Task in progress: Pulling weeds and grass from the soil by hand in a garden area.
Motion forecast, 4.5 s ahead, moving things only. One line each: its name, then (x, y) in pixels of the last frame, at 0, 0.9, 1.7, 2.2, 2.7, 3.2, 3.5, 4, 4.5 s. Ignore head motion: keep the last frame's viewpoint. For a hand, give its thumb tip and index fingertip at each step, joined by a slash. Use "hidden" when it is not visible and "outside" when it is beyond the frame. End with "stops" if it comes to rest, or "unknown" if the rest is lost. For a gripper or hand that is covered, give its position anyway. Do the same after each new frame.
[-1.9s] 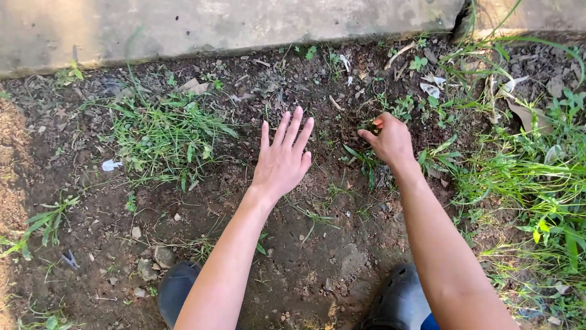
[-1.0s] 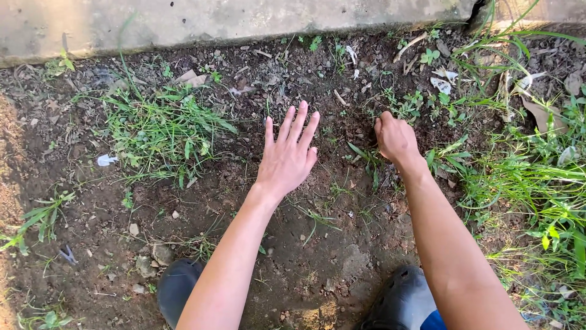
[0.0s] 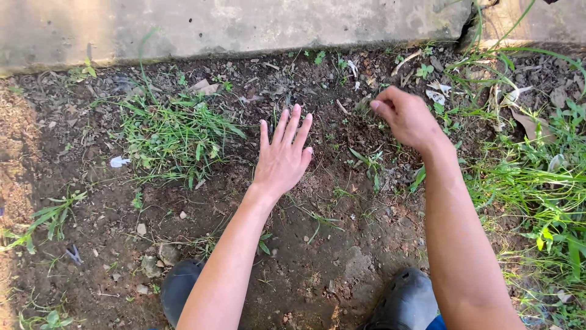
small weed with soil-covered roots: (364, 107) (336, 117) hidden hidden hidden hidden hidden hidden hidden
small leafy weed clump: (446, 116) (446, 116) (446, 116) (446, 116) (446, 116) (438, 108) (425, 124) (429, 129) hidden
left hand: (309, 147)/(307, 113) (243, 143)/(233, 110) (191, 168)/(167, 137) (328, 152)/(334, 116) (368, 153)/(375, 121) (382, 141)/(387, 108) (381, 139)/(386, 106) (376, 136)/(382, 105) (346, 124)/(355, 84)
right hand: (372, 104)/(379, 103) (345, 116)/(349, 115) (241, 131)/(252, 129) (353, 151)/(349, 135) (479, 153)/(482, 119) (428, 130)/(420, 108) (423, 124)/(430, 128) (429, 129)/(436, 136) (463, 115)/(467, 115)

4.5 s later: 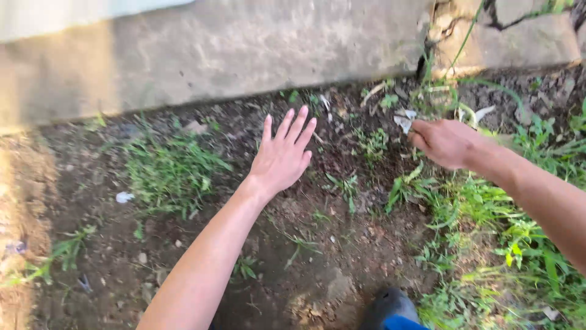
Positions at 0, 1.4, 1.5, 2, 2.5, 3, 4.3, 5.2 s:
small leafy weed clump: hidden (375, 64) (385, 76) (343, 137) (334, 179) (207, 129) hidden hidden
long-bladed grass tuft: (444, 84) (444, 84) (444, 84) (444, 84) (444, 84) (444, 84) (444, 84) (397, 122)
left hand: (307, 152)/(311, 118) (276, 164)/(265, 131) (276, 165)/(266, 133) (272, 173)/(266, 141) (258, 178)/(251, 147) (209, 185)/(182, 160) (334, 143)/(341, 108) (319, 145)/(324, 110)
right hand: (410, 140)/(416, 139) (376, 70)/(375, 81) (370, 99)/(370, 105) (348, 142)/(355, 144) (338, 175)/(343, 178) (223, 128)/(229, 123) (390, 102)/(389, 85) (402, 109)/(403, 119)

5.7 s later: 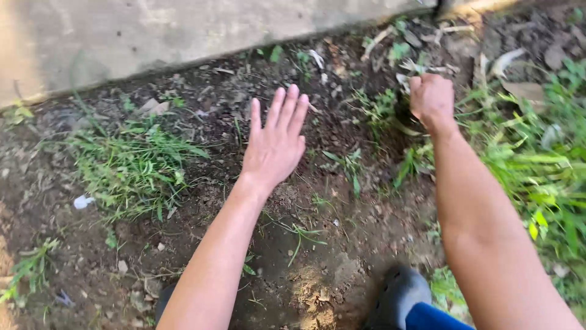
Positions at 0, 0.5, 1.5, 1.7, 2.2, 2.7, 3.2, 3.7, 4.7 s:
long-bladed grass tuft: (408, 110) (414, 110) (229, 129) (172, 130) (144, 166) stops
thin green weed sprig: (303, 61) (303, 61) (303, 61) (303, 61) (303, 61) (303, 61) (303, 61) (292, 65) (312, 116)
left hand: (304, 145)/(303, 104) (291, 152)/(289, 112) (152, 182)/(118, 149) (152, 189)/(115, 158) (209, 192)/(188, 156) (259, 155)/(253, 117) (259, 135)/(246, 97) (250, 138)/(235, 102) (211, 180)/(188, 146)
right hand: (418, 82)/(420, 94) (413, 96)/(405, 82) (226, 105)/(220, 97) (170, 105)/(178, 93) (269, 133)/(265, 119) (309, 112)/(320, 94) (297, 73)/(303, 57) (306, 62)/(307, 59) (320, 99)/(324, 95)

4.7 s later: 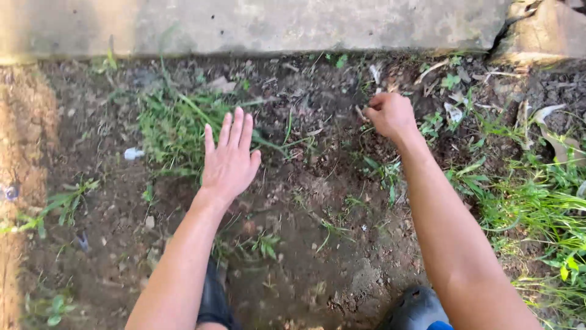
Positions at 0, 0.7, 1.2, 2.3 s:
tiny broadleaf seedling: (342, 60) (342, 60) (342, 60) (357, 49)
left hand: (257, 149)/(246, 112) (247, 149)/(229, 113) (293, 126)/(288, 87) (257, 131)/(239, 95)
right hand: (372, 101)/(375, 98) (325, 102)/(341, 82) (334, 72)/(355, 59) (356, 47)/(358, 53)

